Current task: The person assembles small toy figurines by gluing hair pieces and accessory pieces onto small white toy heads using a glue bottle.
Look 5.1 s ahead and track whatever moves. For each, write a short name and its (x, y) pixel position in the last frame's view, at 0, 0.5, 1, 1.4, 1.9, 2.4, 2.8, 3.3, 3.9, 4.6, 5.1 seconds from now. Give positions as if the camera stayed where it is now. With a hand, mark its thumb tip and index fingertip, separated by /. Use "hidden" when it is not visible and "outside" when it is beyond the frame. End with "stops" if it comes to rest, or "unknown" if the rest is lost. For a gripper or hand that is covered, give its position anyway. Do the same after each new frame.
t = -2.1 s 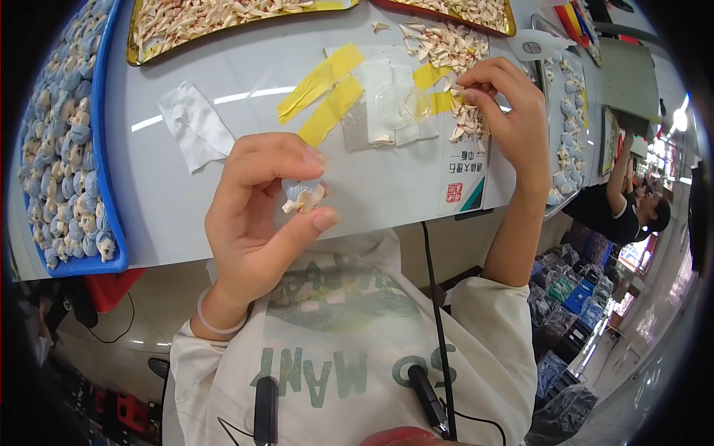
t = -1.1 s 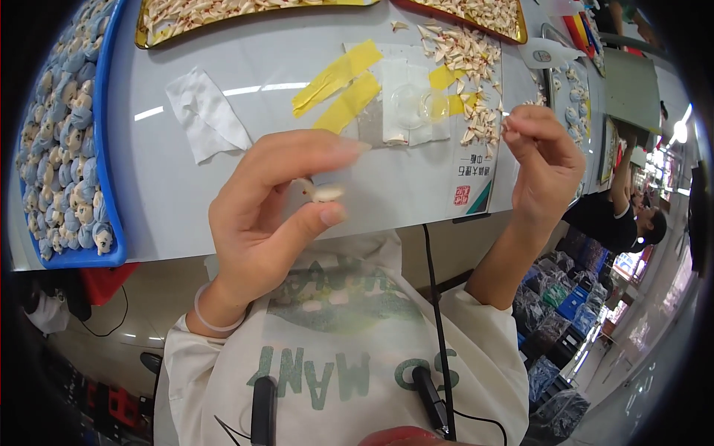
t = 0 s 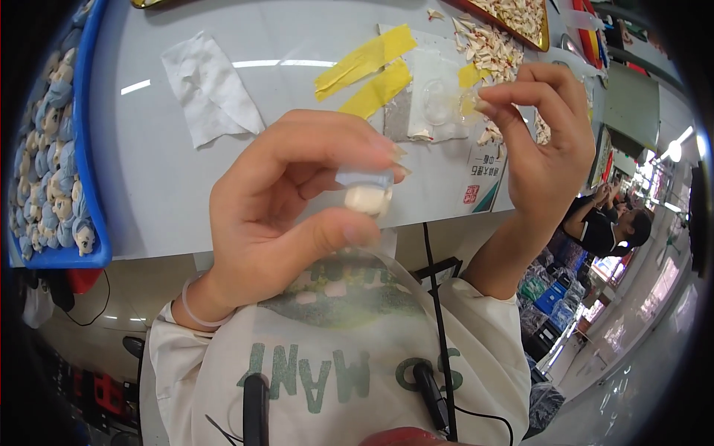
blue-haired toy head: (367, 192) (375, 215) (372, 226) (387, 230) (386, 231) (390, 236) (428, 243) (566, 154) hidden hidden hidden
small cream accessory piece: (477, 103) (404, 212) (401, 216) (415, 219) (410, 224) (412, 222) hidden hidden hidden hidden hidden
silver metal tray: (576, 143) (576, 143) (576, 143) (576, 143) (576, 143) (576, 143) (576, 143) (576, 143) (573, 133) (596, 159) (672, 135)
left hand: (384, 256)/(368, 152) (379, 271)/(370, 175) (385, 272)/(372, 195) (394, 268)/(392, 201) (388, 263)/(391, 199) (395, 263)/(404, 212) (401, 260)/(416, 231) (356, 212)/(371, 184) (158, 194)/(149, 172) (173, 181)/(168, 162) (184, 183)/(185, 162)
right hand: (495, 107)/(505, 95) (393, 222)/(430, 192) (388, 259)/(427, 198) (420, 255)/(445, 196) (394, 227)/(426, 208) (408, 216)/(437, 215) (448, 255)/(464, 188) (569, 161)/(574, 158) (558, 198)/(551, 193) (594, 230)/(593, 214) (667, 226)/(667, 206)

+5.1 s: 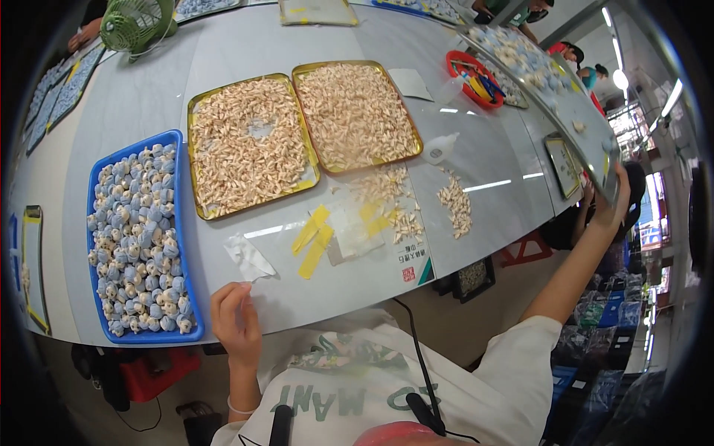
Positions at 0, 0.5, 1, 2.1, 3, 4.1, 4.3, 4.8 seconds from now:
silver metal tray: (549, 103) outside outside (534, 59) (515, 199) (442, 188) stops
blue-haired toy head: hidden hidden hidden hidden hidden (320, 276) (324, 282) (330, 287)
small cream accessory piece: hidden hidden hidden hidden hidden hidden (421, 202) (441, 229)
left hand: (244, 300)/(245, 288) (249, 309)/(247, 297) (254, 314)/(249, 299) (247, 306)/(249, 294) (173, 279)/(157, 252) (324, 289)/(315, 260) (338, 297)/(323, 269) (344, 303)/(335, 279)
right hand: (618, 163)/(608, 149) outside outside (612, 121)/(603, 112) (538, 255)/(545, 260) (425, 211)/(424, 206) (428, 211)/(422, 201) (441, 227)/(441, 220)

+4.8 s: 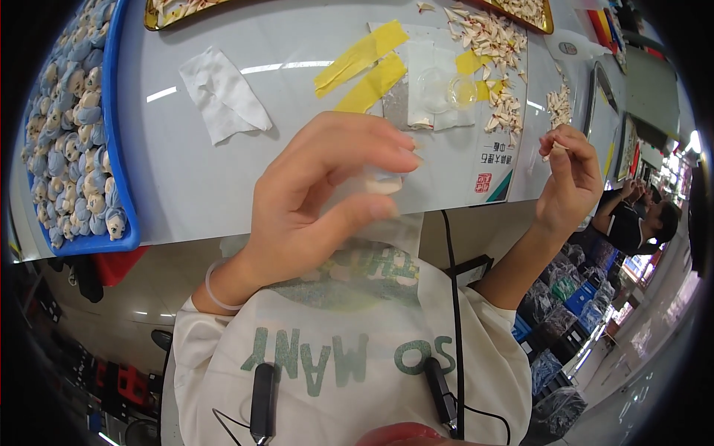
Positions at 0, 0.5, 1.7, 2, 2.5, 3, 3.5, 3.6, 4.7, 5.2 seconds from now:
blue-haired toy head: (383, 181) (359, 165) (383, 190) (388, 193) (384, 179) (382, 164) (372, 178) (373, 184) (363, 167) (360, 163)
small cream accessory piece: (554, 148) (548, 156) (540, 129) (531, 143) (483, 115) (476, 90) (400, 184) (401, 186) (381, 175) (377, 173)
left hand: (401, 220)/(397, 166) (355, 218)/(361, 131) (376, 237)/(393, 163) (382, 238)/(403, 166) (392, 230)/(389, 157) (396, 207)/(385, 135) (372, 234)/(363, 149) (376, 231)/(363, 155) (371, 212)/(348, 143) (366, 190)/(353, 135)
right hand: (556, 145)/(560, 137) (547, 161)/(562, 149) (539, 124)/(547, 119) (530, 143)/(537, 140) (497, 103)/(510, 89) (486, 99)/(502, 85) (388, 204)/(426, 174) (382, 206)/(424, 177) (551, 107)/(557, 103) (552, 93)/(556, 93)

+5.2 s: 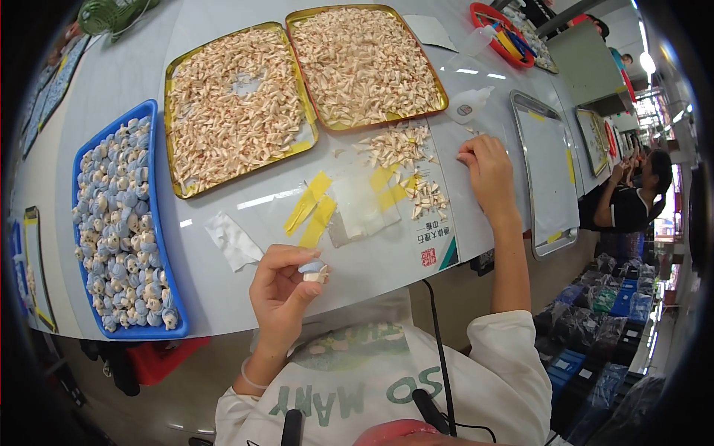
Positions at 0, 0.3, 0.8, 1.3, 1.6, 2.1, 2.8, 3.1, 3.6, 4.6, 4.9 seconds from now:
blue-haired toy head: (314, 271) (314, 270) (319, 269) (318, 270) (318, 272) (313, 271) (316, 278) (321, 278) (323, 279) (327, 288) (329, 289)
small cream accessory piece: (325, 274) hidden hidden hidden hidden hidden (331, 278) hidden hidden (321, 296) (325, 295)
small cream accessory piece: hidden hidden hidden (484, 176) (477, 216) (481, 210) (452, 219) (424, 196) (379, 199) (343, 288) (339, 286)
left hand: (320, 285)/(307, 256) (321, 282)/(311, 255) (323, 281)/(314, 253) (322, 282)/(314, 254) (321, 284)/(313, 255) (316, 289)/(310, 255) (322, 298)/(318, 264) (322, 296)/(320, 261) (331, 296)/(329, 260) (344, 313)/(324, 270) (346, 314)/(324, 271)
right hand: (468, 155)/(470, 152) (473, 160)/(472, 155) (479, 160)/(476, 153) (492, 181)/(490, 174) (481, 216)/(484, 204) (482, 212)/(482, 202) (454, 218)/(458, 208) (430, 192)/(432, 184) (395, 199)/(388, 190) (341, 287)/(353, 275) (345, 274)/(350, 270)

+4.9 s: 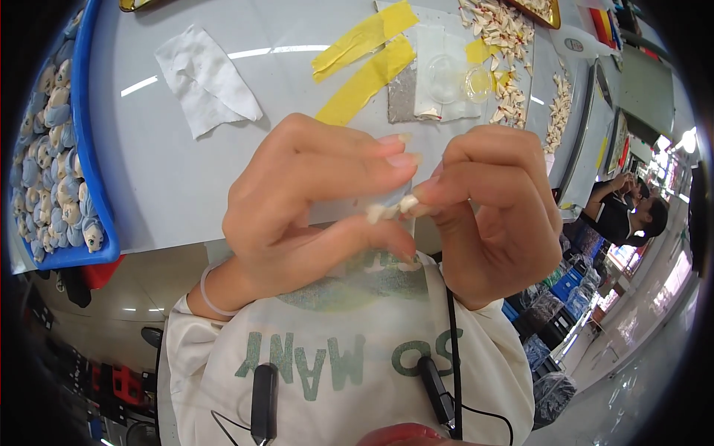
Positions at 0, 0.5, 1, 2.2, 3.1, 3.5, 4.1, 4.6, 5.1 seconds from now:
blue-haired toy head: hidden hidden hidden hidden hidden (243, 167) (365, 140) (347, 164) (369, 171)
small cream accessory piece: hidden hidden hidden hidden hidden hidden hidden (564, 143) (516, 101)
left hand: (403, 251)/(390, 168) (414, 235)/(412, 177) (408, 215)/(408, 161) (65, 198)/(47, 145) unknown
right hand: (419, 182)/(444, 182) (411, 210)/(455, 143) (588, 169)/(592, 166) (556, 107)/(557, 104) (560, 112)/(562, 108) (560, 109)/(563, 105) (575, 112)/(574, 99) (569, 146)/(572, 132) (524, 99)/(534, 85)

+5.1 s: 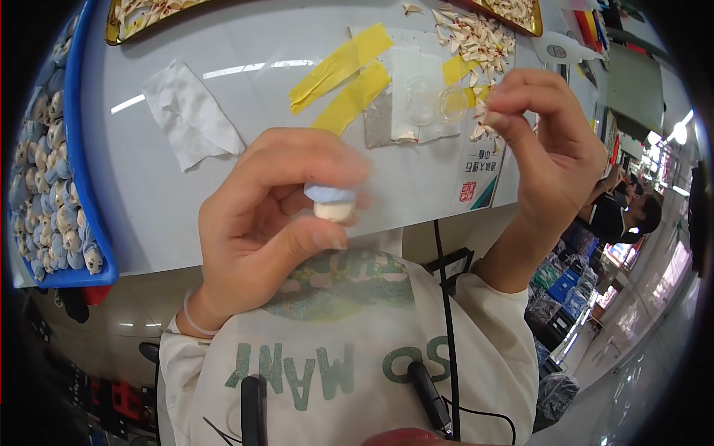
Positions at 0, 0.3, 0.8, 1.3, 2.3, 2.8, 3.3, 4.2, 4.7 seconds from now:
blue-haired toy head: (331, 201) (337, 198) (357, 201) (367, 210) (383, 240) (371, 200) (363, 205) (366, 206) (369, 208)
small cream accessory piece: (485, 116) (445, 107) (472, 139) (450, 229) (397, 234) (355, 214) (340, 209) hidden hidden
small cream accessory piece: hidden hidden hidden hidden hidden hidden (553, 106) (450, 101) (460, 178)
left hand: (348, 246)/(337, 159) (355, 248)/(341, 164) (348, 241)/(348, 150) (386, 257)/(358, 174) (387, 239)/(397, 209) (400, 248)/(373, 169) (378, 253)/(367, 176) (386, 270)/(371, 187) (377, 277)/(363, 170)
right hand: (493, 113)/(502, 98) (471, 106)/(475, 93) (472, 140)/(493, 125) (450, 252)/(472, 214) (408, 216)/(430, 226) (510, 94)/(516, 82) (551, 110)/(555, 98) (475, 99)/(478, 90) (455, 169)/(479, 144)

